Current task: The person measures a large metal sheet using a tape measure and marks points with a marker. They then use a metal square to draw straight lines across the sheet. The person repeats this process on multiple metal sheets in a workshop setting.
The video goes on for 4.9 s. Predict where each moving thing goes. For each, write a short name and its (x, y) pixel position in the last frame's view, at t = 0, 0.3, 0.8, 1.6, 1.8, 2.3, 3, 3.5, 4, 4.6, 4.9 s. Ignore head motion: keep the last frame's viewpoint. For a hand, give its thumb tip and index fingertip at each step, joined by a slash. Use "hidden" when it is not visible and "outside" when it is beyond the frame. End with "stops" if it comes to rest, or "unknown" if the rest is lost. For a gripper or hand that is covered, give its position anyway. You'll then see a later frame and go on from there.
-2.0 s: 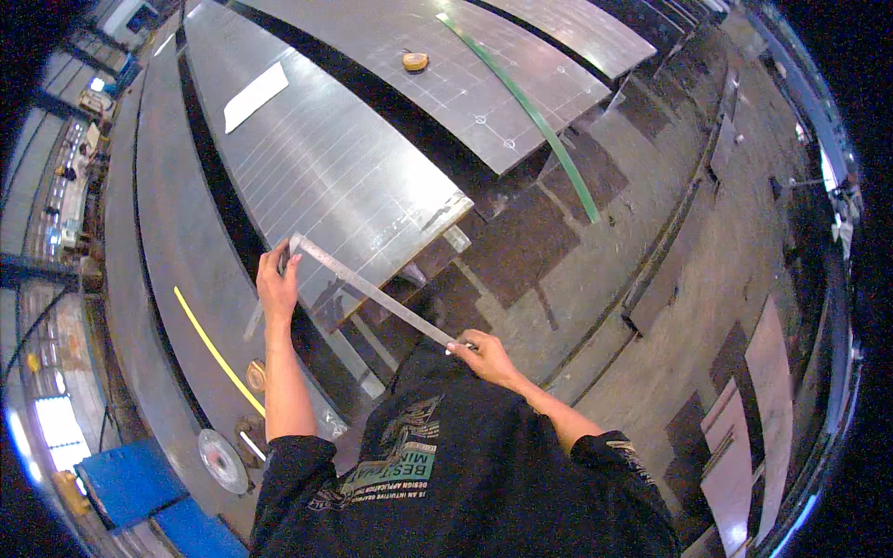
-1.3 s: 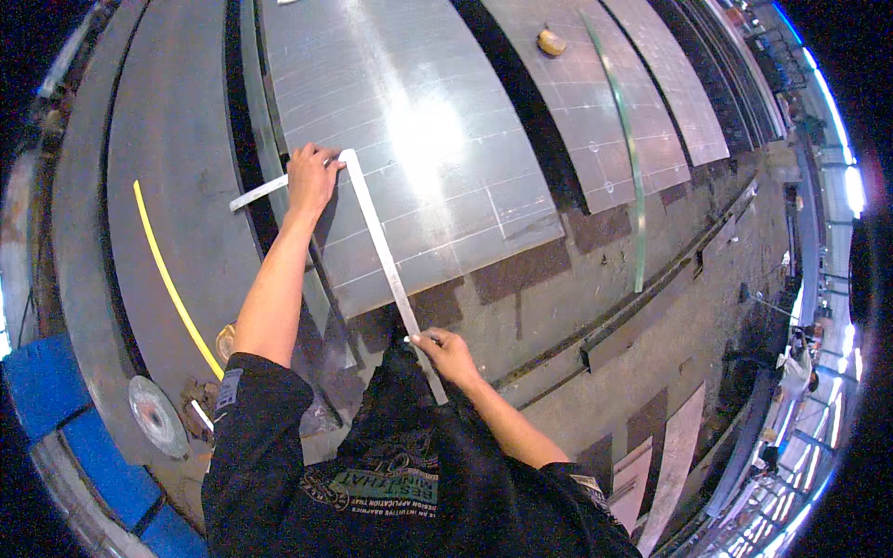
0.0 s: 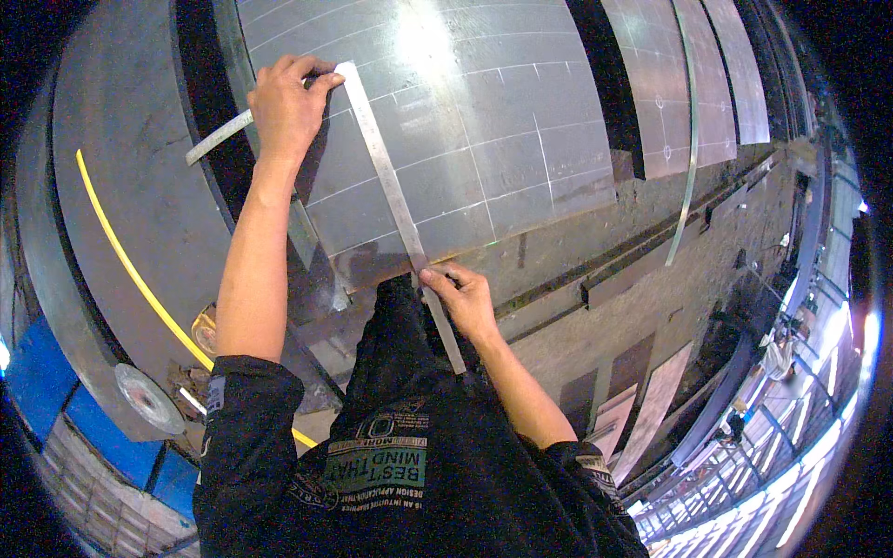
left hand: (338, 75)/(327, 67) (336, 75)/(326, 64) (334, 77)/(322, 67) (335, 75)/(320, 65) (334, 75)/(321, 64) (335, 71)/(320, 63) (335, 73)/(319, 61) (335, 71)/(322, 60) (338, 73)/(321, 60) (364, 134)/(335, 64) (363, 137)/(334, 64)

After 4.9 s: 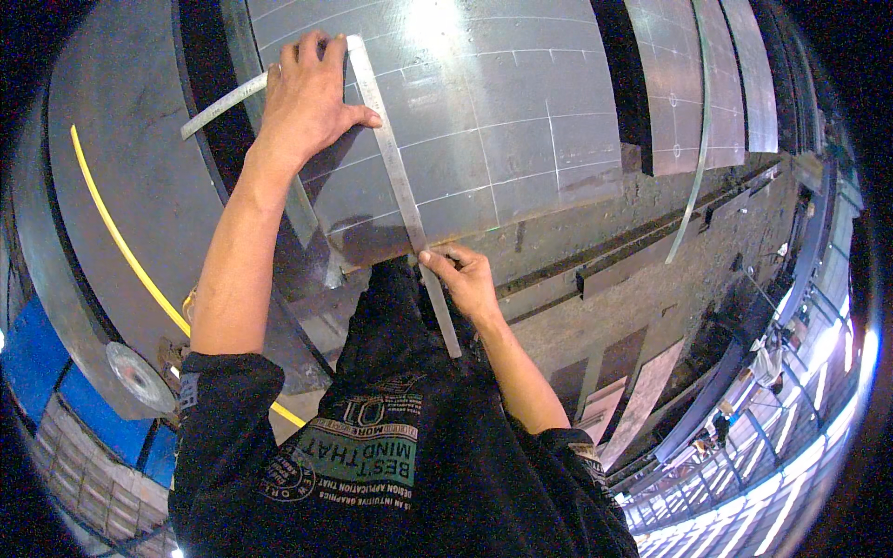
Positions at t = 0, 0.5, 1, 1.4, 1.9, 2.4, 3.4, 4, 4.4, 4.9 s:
L-shaped steel square: (393, 156) (392, 159) (394, 158) (392, 161) (437, 157) (721, 222) (623, 251) (551, 9) outside (457, 0)
white chalk marking stick: hidden (465, 241) (400, 139) (470, 303) (480, 266) (636, 323) (606, 323) (611, 168) (604, 81) (593, 161)
left hand: (367, 112)/(341, 37) (368, 112)/(342, 38) (369, 113)/(342, 37) (367, 114)/(340, 39) (343, 101)/(308, 53) (457, 276)/(454, 258) (527, 219)/(539, 184) outside outside outside
right hand: (424, 257)/(424, 258) (474, 252)/(474, 228) (405, 162)/(419, 155) (477, 306)/(475, 297) (486, 269)/(477, 280) (643, 335)/(628, 338) (611, 326)/(601, 328) (583, 192)/(599, 180) (582, 99)/(595, 91) (607, 159)/(599, 157)

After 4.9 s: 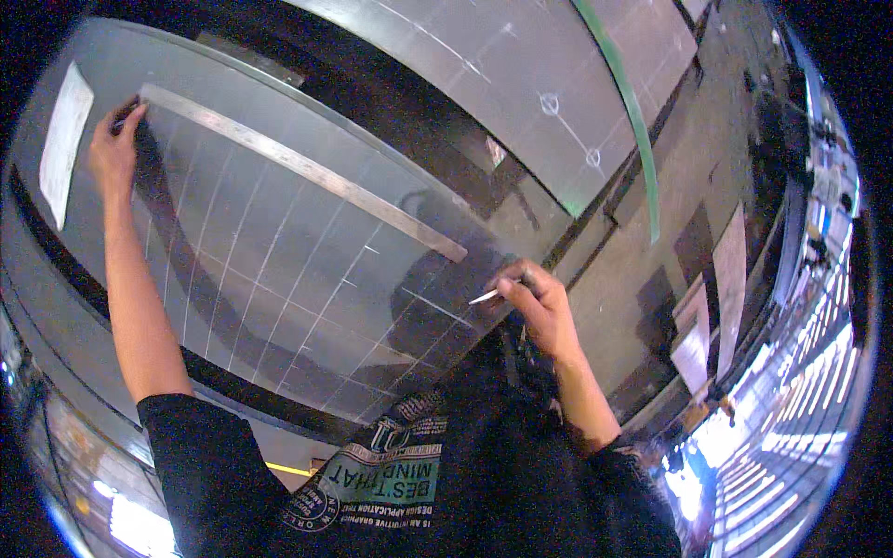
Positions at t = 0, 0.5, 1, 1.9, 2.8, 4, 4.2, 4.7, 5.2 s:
L-shaped steel square: (293, 160) (300, 164) (293, 170) (279, 153) (247, 134) (242, 128) (244, 130) (268, 151) (269, 153)
left hand: (140, 110)/(132, 103) (136, 104)/(126, 100) (137, 102)/(127, 99) (129, 88)/(122, 86) (141, 94)/(134, 95) (139, 90)/(135, 91) (139, 89)/(133, 91) (127, 90)/(119, 90) (128, 89)/(121, 89)
right hand: (496, 286)/(493, 276) (459, 269)/(476, 255) (444, 279)/(461, 261) (429, 258)/(445, 241) (446, 267)/(446, 251) (446, 263)/(447, 246) (444, 262)/(445, 246) (431, 263)/(433, 245) (425, 259)/(432, 244)

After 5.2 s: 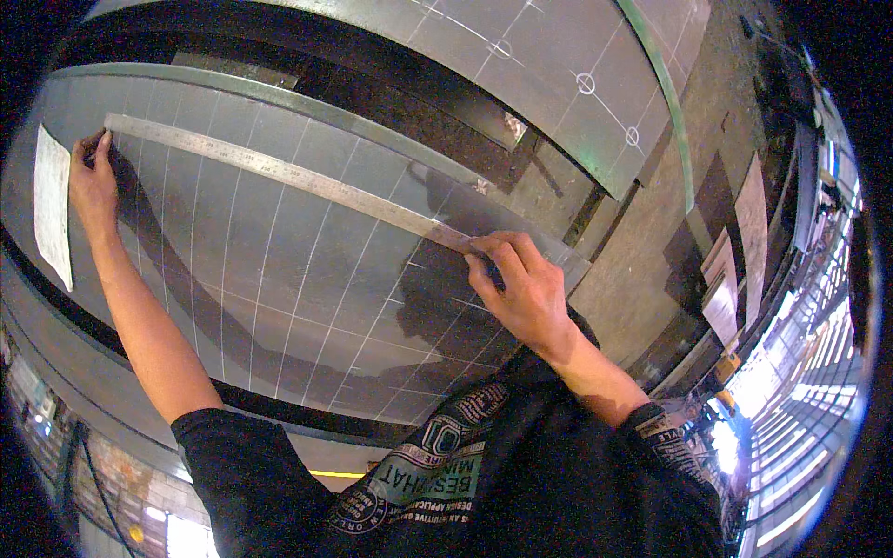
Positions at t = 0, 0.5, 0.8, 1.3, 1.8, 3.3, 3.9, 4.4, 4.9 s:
L-shaped steel square: (279, 170) (279, 170) (263, 157) (259, 153) (258, 156) (277, 139) (281, 140) (296, 143) (279, 167)
white chalk marking stick: hidden hidden hidden hidden hidden (127, 104) (296, 151) (491, 253) (600, 322)
left hand: (104, 134)/(96, 135) (115, 134)/(100, 138) (179, 135)/(112, 127) (194, 139)/(117, 127) (210, 141)/(119, 130) (217, 130)/(141, 112) (209, 136)/(125, 118) (181, 136)/(123, 123) (113, 181)/(96, 179)
right hand: (475, 261)/(481, 245) (477, 259)/(480, 243) (490, 261)/(494, 245) (493, 259)/(494, 242) (499, 252)/(512, 243) (136, 99)/(139, 82) (342, 176)/(318, 155) (581, 308)/(584, 289) (609, 320)/(619, 301)

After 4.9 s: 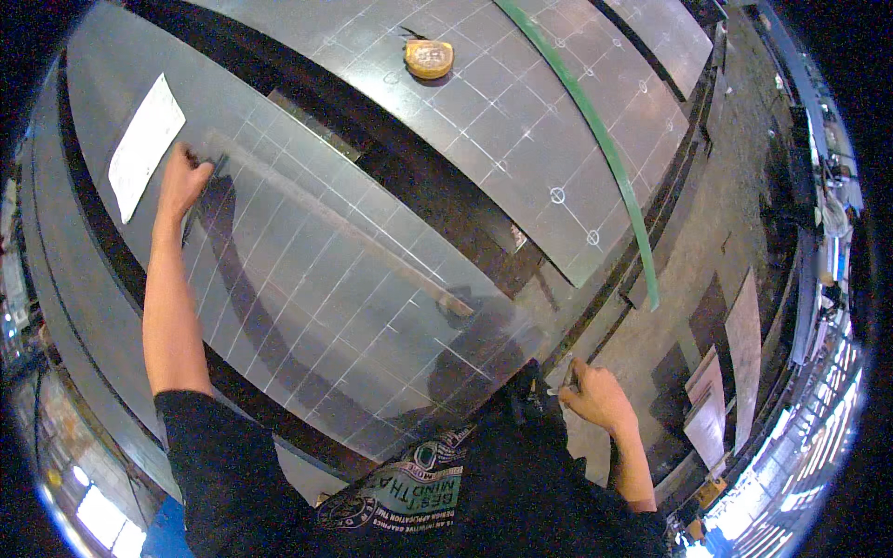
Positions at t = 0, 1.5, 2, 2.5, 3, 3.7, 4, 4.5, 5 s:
L-shaped steel square: (328, 215) (415, 538) (309, 332) (306, 226) (320, 233) (323, 233) (318, 234) (299, 212) (299, 208)
white chalk marking stick: (555, 392) hidden (508, 357) (440, 314) (449, 337) (452, 335) (451, 334) (459, 335) (463, 334)
left hand: (205, 161)/(191, 152) outside (158, 334)/(131, 312) (210, 167)/(202, 161) (212, 149)/(203, 145) (210, 149)/(203, 150) (207, 153)/(199, 151) (217, 150)/(208, 149) (218, 146)/(210, 147)
right hand: (564, 390)/(575, 376) (554, 429)/(572, 387) (485, 371)/(507, 354) (419, 328)/(443, 308) (429, 336)/(443, 323) (429, 332)/(441, 319) (430, 332)/(446, 325) (435, 333)/(450, 322) (440, 333)/(452, 323)

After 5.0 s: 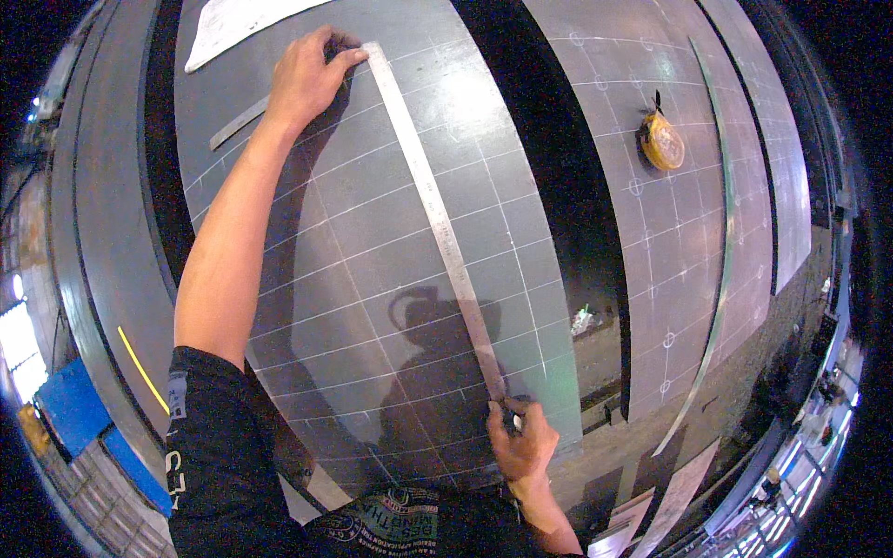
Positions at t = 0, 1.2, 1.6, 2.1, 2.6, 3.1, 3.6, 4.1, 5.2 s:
L-shaped steel square: (430, 195) (439, 228) (438, 238) (435, 238) (429, 199) (430, 199) (435, 209) (441, 235) (439, 211)
white chalk marking stick: (516, 421) (510, 416) (504, 421) (507, 417) (515, 416) (517, 418) (515, 416) (515, 412) (514, 322)
left hand: (362, 50)/(348, 45) (353, 45)/(341, 44) (354, 43)/(338, 40) (351, 49)/(329, 39) (356, 51)/(342, 44) (359, 52)/(346, 42) (384, 90)/(353, 45) (387, 141)/(335, 48) (399, 145)/(354, 50)
right hand: (492, 408)/(511, 405) (488, 407)/(510, 405) (481, 407)/(503, 404) (484, 404)/(505, 401) (488, 403)/(509, 404) (490, 405)/(511, 403) (491, 403)/(510, 403) (490, 402)/(510, 400) (521, 338)/(523, 316)

